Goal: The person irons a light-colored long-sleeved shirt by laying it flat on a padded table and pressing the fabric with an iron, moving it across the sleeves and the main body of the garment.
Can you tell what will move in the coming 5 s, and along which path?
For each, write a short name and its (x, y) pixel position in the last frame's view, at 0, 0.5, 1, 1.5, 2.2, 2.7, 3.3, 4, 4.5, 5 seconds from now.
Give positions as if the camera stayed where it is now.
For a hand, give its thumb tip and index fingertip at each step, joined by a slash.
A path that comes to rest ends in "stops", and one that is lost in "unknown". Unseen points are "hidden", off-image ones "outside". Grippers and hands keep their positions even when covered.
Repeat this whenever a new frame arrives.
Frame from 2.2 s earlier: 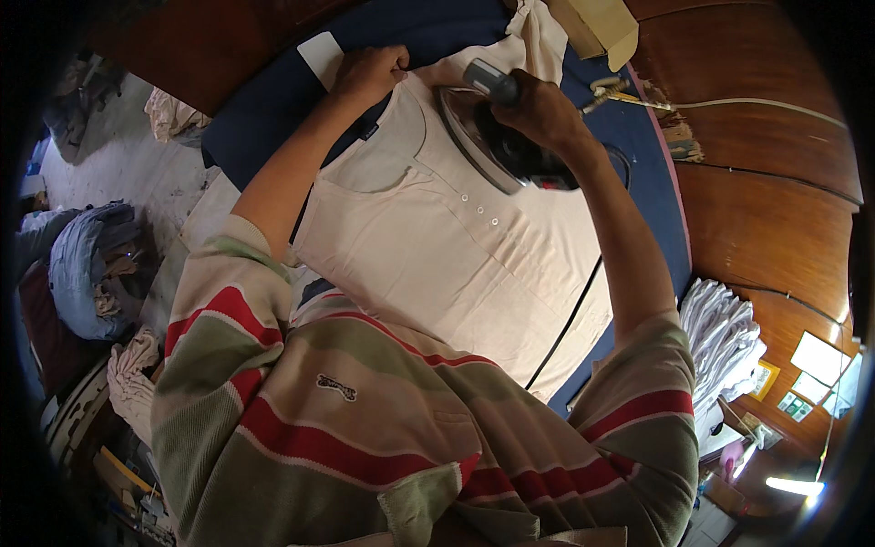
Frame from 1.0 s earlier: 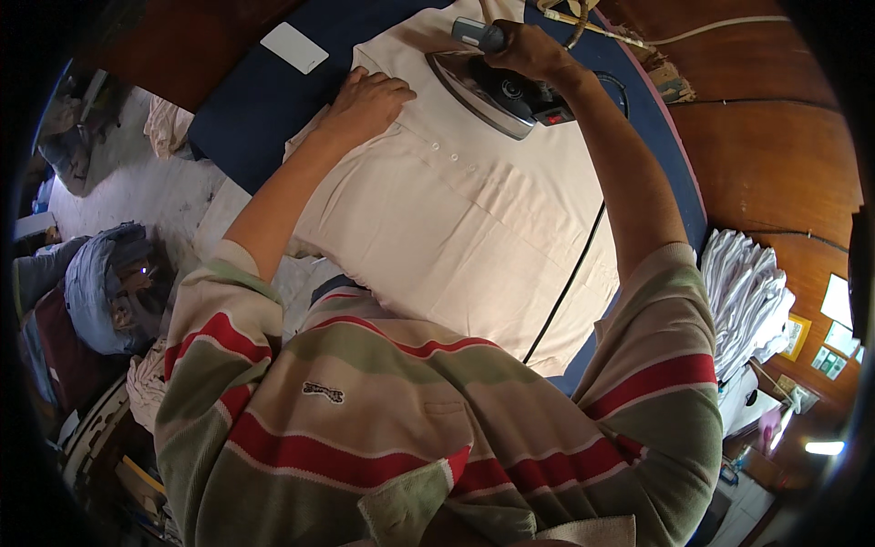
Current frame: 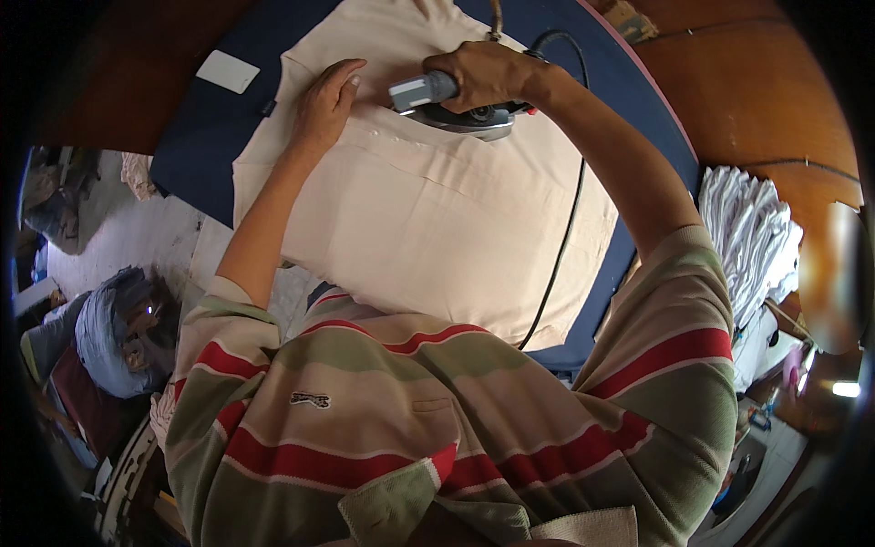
steam iron with grey handle: (462, 111) (611, 189) (634, 190) (666, 276) stops
pale peach long-sleeved shirt: (424, 185) (452, 176) (453, 173) (449, 176) (444, 168) (461, 146) (449, 145) (459, 145) stops
left hand: (356, 78)/(362, 60) (338, 93)/(339, 62) (341, 90)/(342, 60) (342, 75)/(338, 50) outside (315, 70)/(312, 33) (258, 125)/(249, 116) (348, 87)/(354, 62) (337, 84)/(347, 58) (345, 72)/(340, 64)
right hand: (449, 102)/(434, 82) (614, 172)/(615, 153) (635, 171)/(640, 148) (680, 258)/(692, 257) (636, 124)/(637, 127) (592, 236)/(599, 215) (568, 318)/(570, 315) (588, 190)/(605, 172) unknown

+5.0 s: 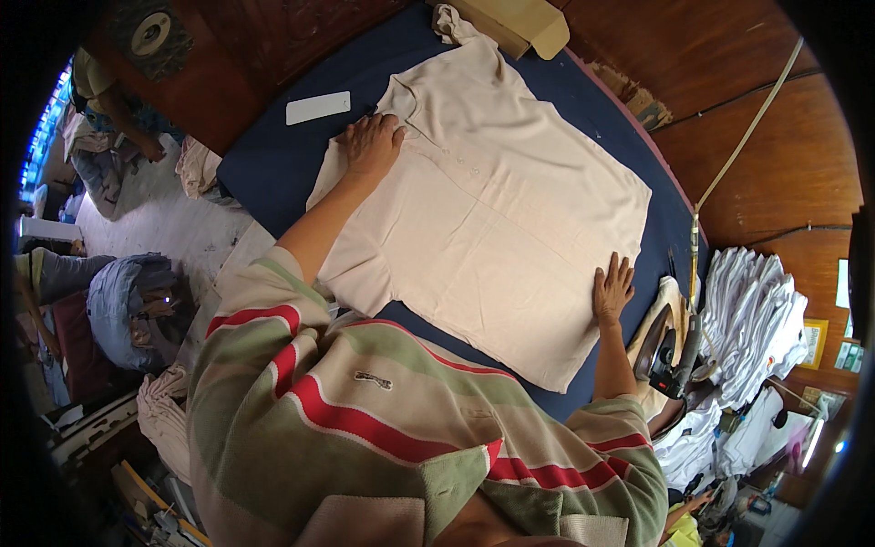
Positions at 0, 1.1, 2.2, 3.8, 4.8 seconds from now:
steam iron with grey handle: (669, 350) (669, 350) (663, 349) (351, 183) (431, 295)
pale peach long-sleeved shirt: (485, 212) (487, 209) (479, 217) (451, 231) (453, 209)
left hand: (399, 135)/(395, 127) (387, 142)/(404, 121) (383, 142)/(407, 120) (324, 198)/(319, 200) (312, 206)/(311, 208)
right hand: (598, 270)/(616, 254) (596, 274)/(614, 256) (680, 333)/(704, 324) (342, 148)/(378, 138) (429, 271)/(461, 261)

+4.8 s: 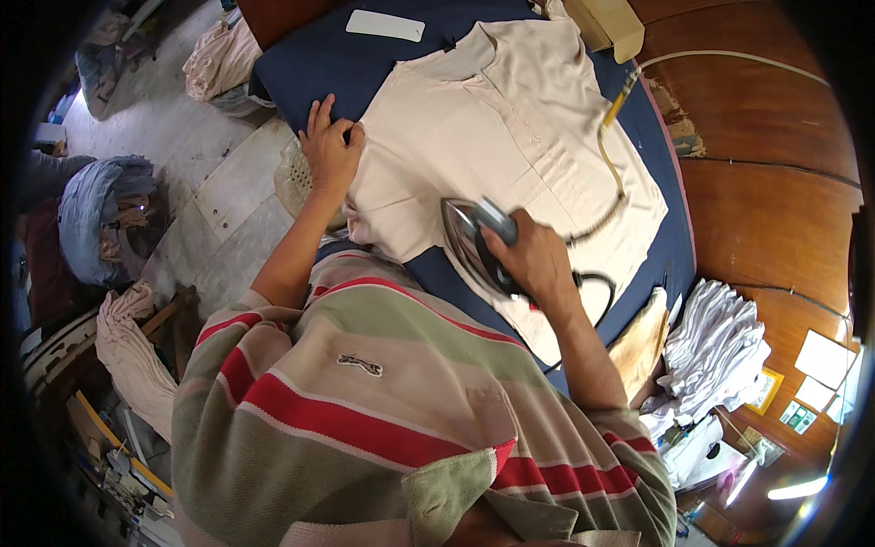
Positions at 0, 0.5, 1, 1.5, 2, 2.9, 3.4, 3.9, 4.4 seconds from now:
steam iron with grey handle: (489, 252) (483, 153) (458, 118) (459, 108) (450, 106) (436, 104) (435, 153) (510, 281) (495, 148)
pale peach long-sleeved shirt: (506, 171) (516, 174) (509, 191) (506, 187) (502, 184) (498, 172) (504, 186) (510, 169) (515, 180)
left hand: (357, 127)/(353, 129) (381, 88)/(373, 86) (395, 67)/(388, 67) (391, 69)/(386, 69) (386, 70)/(382, 71) (365, 132)/(359, 134) (364, 126)/(358, 128) (358, 119)/(355, 108) (402, 93)/(402, 64)
right hand: (486, 226)/(514, 225) (476, 108)/(509, 119) (453, 75)/(483, 80) (454, 60)/(483, 72) (439, 56)/(469, 66) (416, 55)/(451, 57) (426, 124)/(457, 117) (512, 256)/(537, 255) (495, 110)/(521, 113)

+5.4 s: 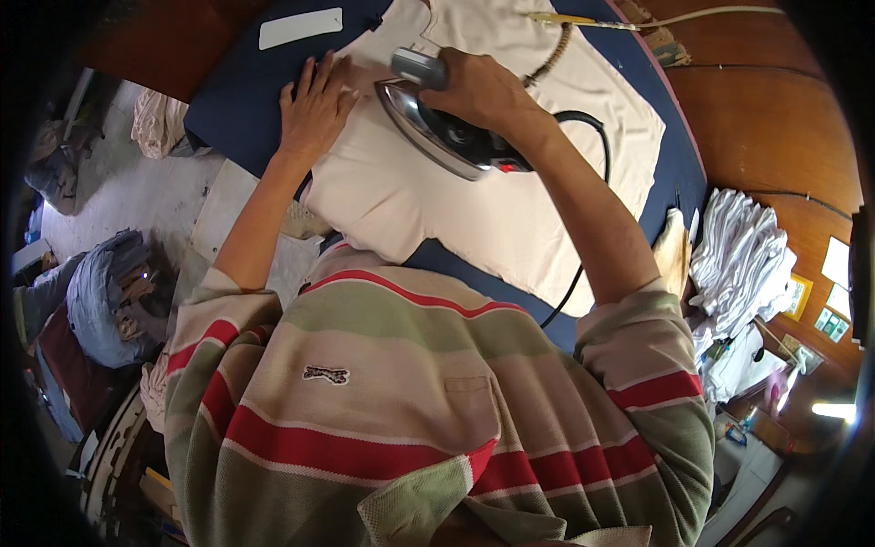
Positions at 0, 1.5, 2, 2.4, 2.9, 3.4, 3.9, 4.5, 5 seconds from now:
steam iron with grey handle: (440, 126) (595, 243) (593, 242) (570, 203) (581, 240) (578, 239) (574, 232) (569, 235) (521, 188)
pale peach long-sleeved shirt: (485, 171) (507, 160) (515, 157) (511, 147) (508, 148) (512, 139) (505, 136) (513, 135) (485, 162)
left hand: (352, 86)/(349, 53) (495, 154)/(496, 149) (490, 150)/(490, 146) (486, 187)/(486, 181) (499, 157)/(499, 155) (494, 160)/(486, 160) (493, 145)/(490, 142) (474, 205)/(469, 196) (423, 280)/(423, 268)
right hand: (427, 97)/(445, 77) (603, 220)/(612, 208) (601, 218)/(610, 208) (571, 169)/(586, 162) (586, 215)/(598, 207) (584, 214)/(597, 204) (578, 206)/(591, 196) (571, 212)/(585, 197) (504, 157)/(517, 134)

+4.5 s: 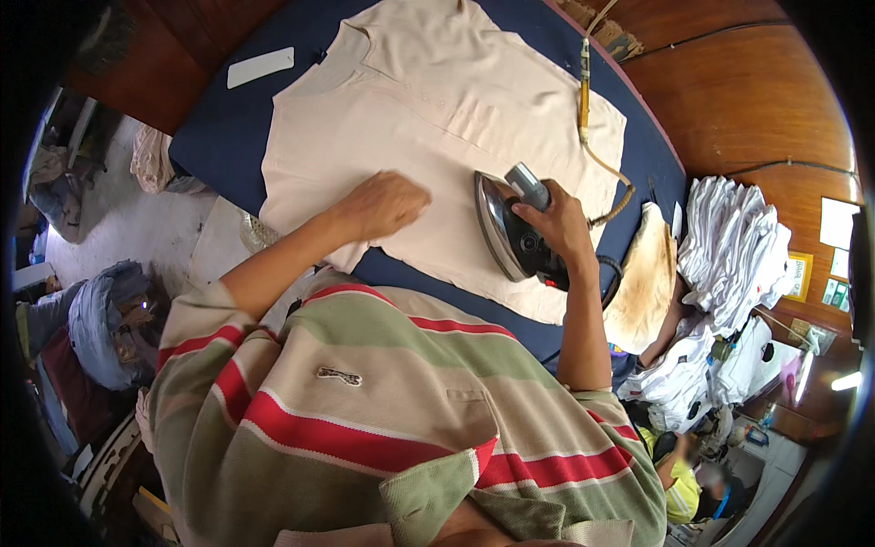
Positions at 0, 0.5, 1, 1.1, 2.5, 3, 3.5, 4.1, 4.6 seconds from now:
steam iron with grey handle: (517, 228) (453, 188) (497, 232) (507, 227) (614, 272) (644, 278) (651, 284) stops
pale peach long-sleeved shirt: (448, 139) (423, 168) (455, 168) (455, 166) (470, 177) (481, 168) (464, 165) (473, 175) (474, 173)
left hand: (418, 211)/(414, 204) (378, 291)/(378, 280) (368, 261)/(370, 242) (406, 280)/(413, 258) (394, 259)/(400, 241) (389, 240)/(395, 222) (391, 241)/(397, 224) (370, 257)/(376, 238) (366, 246)/(374, 238)
right hand: (516, 204)/(532, 190) (434, 159)/(449, 137) (485, 202)/(492, 177) (496, 194)/(503, 169) (623, 247)/(638, 223) (657, 249)/(676, 237) (590, 200)/(596, 208) (563, 295)/(567, 309) (583, 309)/(575, 312)

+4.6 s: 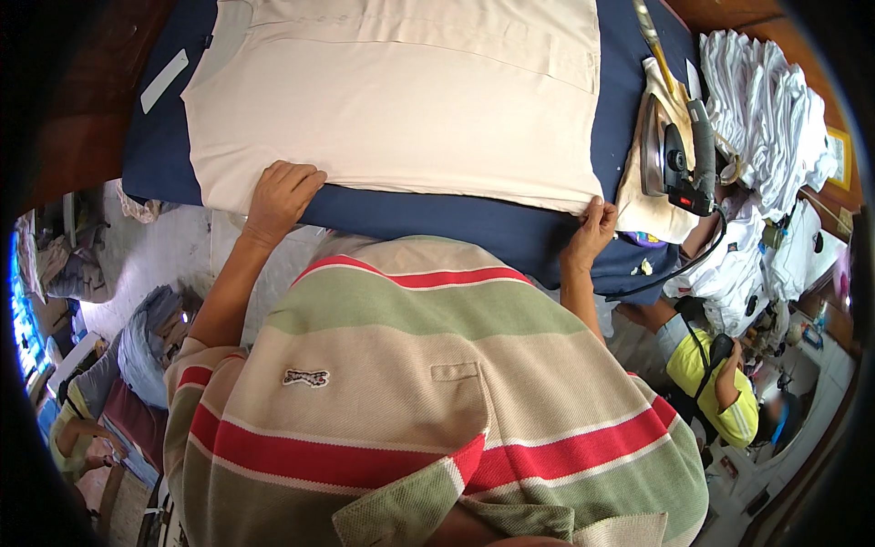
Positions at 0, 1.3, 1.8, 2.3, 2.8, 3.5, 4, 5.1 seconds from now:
pale peach long-sleeved shirt: (403, 68) (400, 75) (401, 72) (403, 73) (402, 73) (397, 70) (399, 72) (377, 84)
left hand: (316, 186)/(319, 175) (425, 201)/(426, 192) (427, 192)/(424, 186) (421, 201)/(423, 187) (418, 206)/(420, 188) (406, 186)/(405, 179) (403, 190)/(406, 186) (315, 203)/(320, 192)
right hand: (598, 196)/(590, 202) (473, 201)/(478, 194) (476, 195)/(478, 189) (475, 203)/(474, 195) (477, 218)/(478, 210) (472, 207)/(477, 196) (487, 206)/(483, 200) (426, 197)/(436, 146)

